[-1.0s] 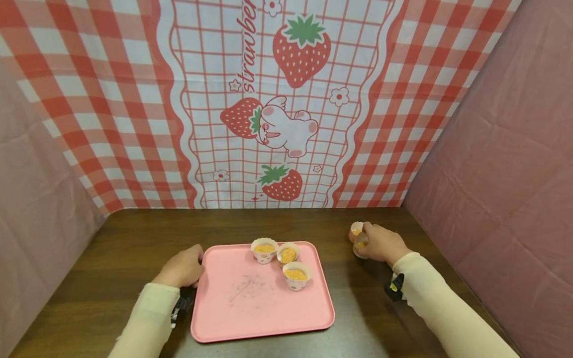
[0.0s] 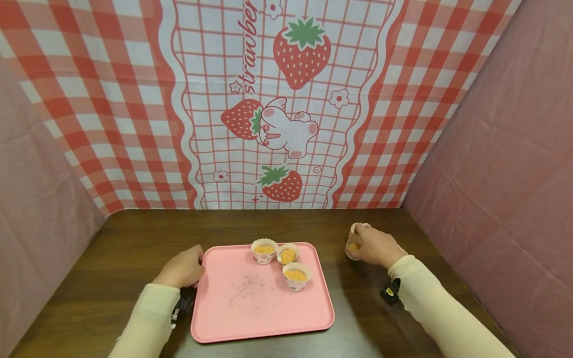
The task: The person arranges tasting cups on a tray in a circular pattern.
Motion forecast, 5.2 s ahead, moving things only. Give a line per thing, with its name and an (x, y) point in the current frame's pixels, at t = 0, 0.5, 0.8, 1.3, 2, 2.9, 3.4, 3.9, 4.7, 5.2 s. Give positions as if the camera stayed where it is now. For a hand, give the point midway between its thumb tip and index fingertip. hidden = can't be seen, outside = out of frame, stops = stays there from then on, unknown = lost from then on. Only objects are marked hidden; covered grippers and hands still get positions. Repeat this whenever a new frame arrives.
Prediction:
paper tasting cup with orange filling: (354, 247) (351, 248) (348, 249) (343, 249) (337, 251) (330, 251) (324, 253) (315, 255) (291, 260) (277, 275)
right hand: (356, 245) (354, 246) (352, 246) (346, 247) (338, 250) (331, 251) (325, 254) (318, 253) (292, 259) (280, 276)

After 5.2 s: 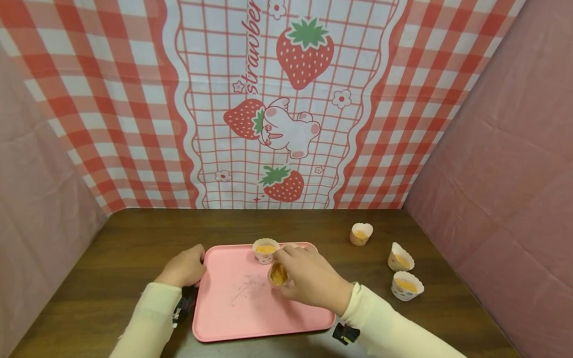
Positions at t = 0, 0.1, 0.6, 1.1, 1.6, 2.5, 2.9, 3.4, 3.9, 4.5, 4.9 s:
paper tasting cup with orange filling: (278, 274) (278, 280) (278, 291) (280, 295) stops
right hand: (282, 276) (280, 279) (279, 289) (281, 292) (283, 294) (329, 243) (355, 228) (363, 228) (364, 231) stops

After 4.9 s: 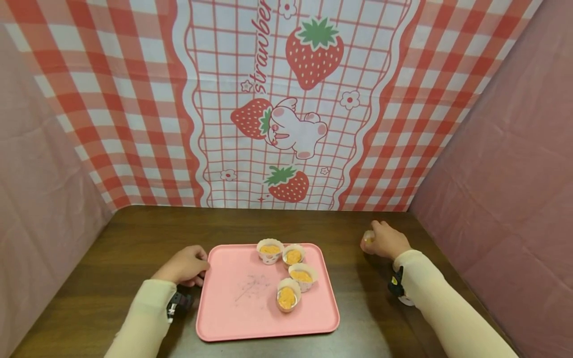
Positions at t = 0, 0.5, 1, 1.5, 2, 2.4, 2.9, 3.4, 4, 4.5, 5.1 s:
pink paper tasting cup with orange filling: (368, 241) (357, 240) (334, 242) (321, 248) (304, 258) (295, 263) (278, 276) (263, 293) (263, 298) stops
right hand: (371, 236) (358, 235) (335, 242) (322, 248) (303, 256) (296, 260) (281, 274) (263, 288) (261, 291) (261, 293) (273, 276)

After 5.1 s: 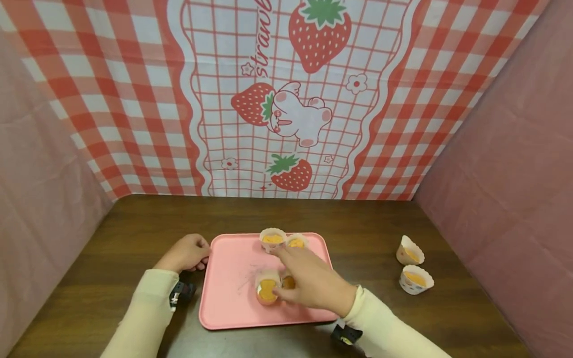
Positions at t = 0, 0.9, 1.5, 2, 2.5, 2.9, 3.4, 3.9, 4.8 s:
tan paper tasting cup with orange filling: (410, 251) (410, 251) (410, 251) (410, 251) (410, 251) (410, 251) (406, 248) (403, 248) (349, 229)
right hand: (276, 268) (351, 218) (367, 217) (373, 221) (389, 230) (403, 241) (410, 245) (406, 240) (351, 227)

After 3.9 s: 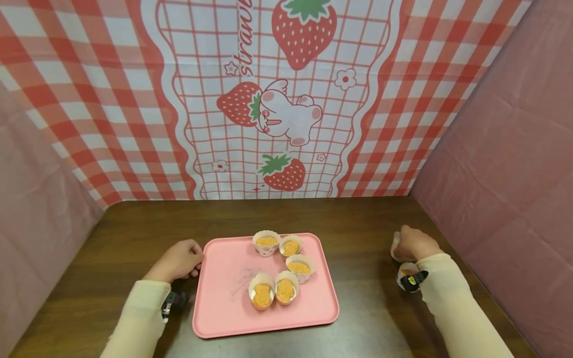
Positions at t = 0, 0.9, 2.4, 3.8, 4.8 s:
tan paper tasting cup with orange filling: (398, 247) (341, 229) (331, 230) (331, 231) (325, 233)
right hand: (403, 238) (345, 227) (335, 227) (334, 228) (327, 230)

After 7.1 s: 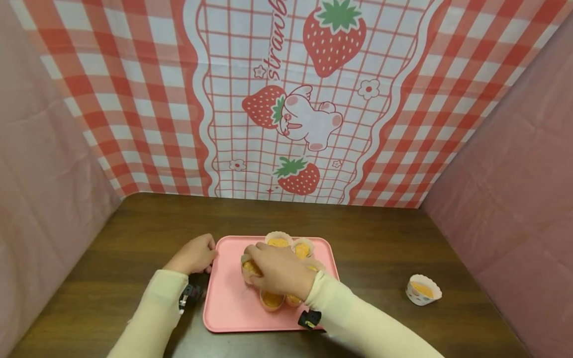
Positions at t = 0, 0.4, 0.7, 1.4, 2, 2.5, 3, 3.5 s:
tan paper tasting cup with orange filling: (251, 270) (248, 279) (249, 282) stops
right hand: (253, 269) (252, 278) (252, 280) (302, 244) (323, 234) stops

